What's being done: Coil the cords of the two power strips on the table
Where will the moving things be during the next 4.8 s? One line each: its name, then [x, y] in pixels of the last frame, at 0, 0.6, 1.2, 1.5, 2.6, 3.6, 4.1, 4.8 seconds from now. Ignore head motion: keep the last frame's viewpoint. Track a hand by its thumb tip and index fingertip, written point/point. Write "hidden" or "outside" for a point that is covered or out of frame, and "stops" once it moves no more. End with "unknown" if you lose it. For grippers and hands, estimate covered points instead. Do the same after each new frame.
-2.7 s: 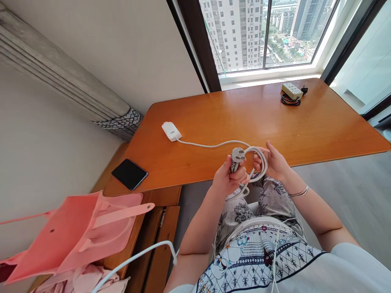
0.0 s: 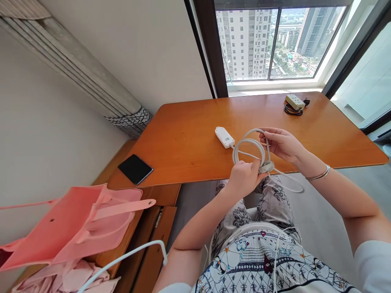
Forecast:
white power strip with cord: [224, 138] [225, 136] [226, 136] [228, 138] [231, 138] [233, 138] stops
left hand: [268, 173]/[258, 169] [261, 167]/[255, 159] [263, 171]/[257, 162] [262, 168]/[257, 166] [238, 154]/[247, 164] [229, 149]/[241, 161] [227, 147]/[236, 162] [230, 150]/[239, 158]
right hand: [260, 134]/[258, 130] [257, 138]/[260, 139] [251, 148]/[254, 141] [252, 148]/[252, 138] [249, 152]/[246, 144] [253, 140]/[261, 157] [261, 141]/[256, 155] [262, 143]/[259, 155]

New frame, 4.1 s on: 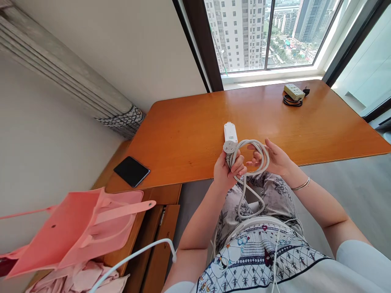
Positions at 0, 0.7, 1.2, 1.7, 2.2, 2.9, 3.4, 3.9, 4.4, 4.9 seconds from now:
white power strip with cord: [230, 134] [232, 134] [231, 134] [233, 135] [234, 134] [234, 132] [309, 107] [321, 91] [285, 62] [257, 143]
left hand: [224, 144]/[234, 160] [228, 147]/[237, 155] [227, 147]/[237, 157] [237, 146]/[248, 162] [226, 146]/[235, 156] [202, 137]/[217, 150] [147, 151]/[159, 162] [224, 171]/[230, 193] [279, 183]/[267, 186] [247, 132]/[261, 141]
right hand: [259, 136]/[255, 151] [261, 138]/[258, 151] [256, 143]/[260, 155] [255, 141]/[263, 153] [261, 135]/[251, 145] [242, 161]/[243, 163] [343, 101]/[339, 101] [356, 79]/[355, 72] outside [378, 89]/[343, 127]

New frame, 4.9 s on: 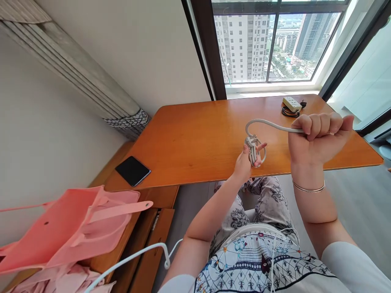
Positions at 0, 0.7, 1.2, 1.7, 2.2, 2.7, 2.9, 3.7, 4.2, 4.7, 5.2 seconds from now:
white power strip with cord: [255, 149] [289, 182] [241, 149] [291, 130] [254, 128] [239, 174] [235, 174] [245, 174] [267, 156] [274, 155] [266, 170]
left hand: [246, 139]/[259, 148] [236, 129]/[250, 141] [196, 136]/[219, 146] [225, 184]/[244, 184] [259, 173]/[255, 179] [247, 156]/[253, 169] [227, 157]/[245, 164] [254, 164]/[253, 151] [254, 142]/[262, 141] [253, 139]/[271, 145] [259, 156]/[256, 153]
right hand: [358, 107]/[331, 137] [272, 194]/[271, 209] [286, 154]/[282, 148] [285, 137]/[279, 136] [262, 152]/[259, 138] [260, 185]/[252, 169] [256, 187]/[249, 152] [261, 162]/[265, 140] unknown

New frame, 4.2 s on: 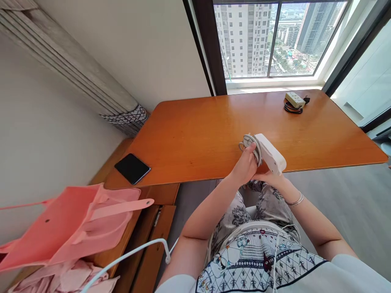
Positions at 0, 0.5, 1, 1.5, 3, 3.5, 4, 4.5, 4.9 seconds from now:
white power strip with cord: [270, 154] [276, 153] [269, 168] [270, 151] [318, 122] [317, 121] [317, 120] [315, 122] [318, 118]
left hand: [256, 139]/[265, 138] [256, 136]/[274, 142] [262, 154]/[258, 150] [260, 149]/[251, 144] [246, 155]/[243, 148] [247, 156]/[246, 152] [247, 156]/[247, 154] stops

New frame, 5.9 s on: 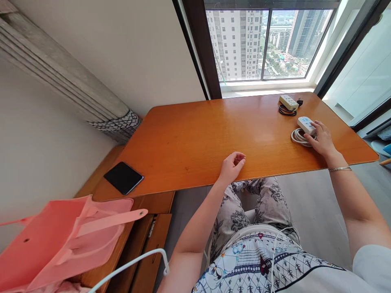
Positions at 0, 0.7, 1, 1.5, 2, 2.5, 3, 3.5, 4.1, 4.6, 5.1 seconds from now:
white power strip with cord: [307, 126] [311, 126] [311, 126] [325, 126] [327, 129] [329, 132] [323, 136] [323, 136] [322, 135] [317, 139] [318, 130]
left hand: [244, 159]/[245, 158] [245, 160]/[245, 159] [245, 160]/[245, 159] [244, 160]/[245, 158] [244, 160]/[245, 158] [244, 160]/[245, 159] [244, 160]/[245, 159] [245, 159]/[245, 158] [295, 145]/[308, 136] [296, 146]/[297, 145] [286, 147]/[288, 148]
right hand: [305, 135]/[309, 122] [314, 136]/[318, 125] [308, 136]/[314, 127] [316, 133]/[324, 125] unknown

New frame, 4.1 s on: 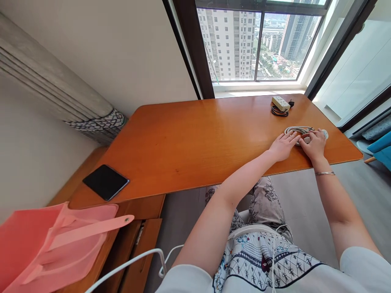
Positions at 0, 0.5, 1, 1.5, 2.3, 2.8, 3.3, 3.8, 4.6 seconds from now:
white power strip with cord: [312, 135] [308, 139] [308, 131] [293, 129] [286, 131] [287, 131] [291, 131] [295, 132] [294, 133]
left hand: [287, 146]/[299, 137] [288, 146]/[289, 145] [279, 147]/[281, 148] [279, 148]/[282, 148] [274, 147]/[281, 140] [276, 149]/[282, 145] [274, 147]/[280, 146] [276, 150]/[281, 146] [275, 150]/[282, 137]
right hand: [299, 138]/[301, 137] [296, 145]/[300, 133] [296, 144]/[293, 139] [289, 138]/[286, 135] [285, 139]/[285, 130] [285, 142]/[285, 132] [285, 149]/[286, 148] [287, 149]/[285, 144] [278, 149]/[277, 140]

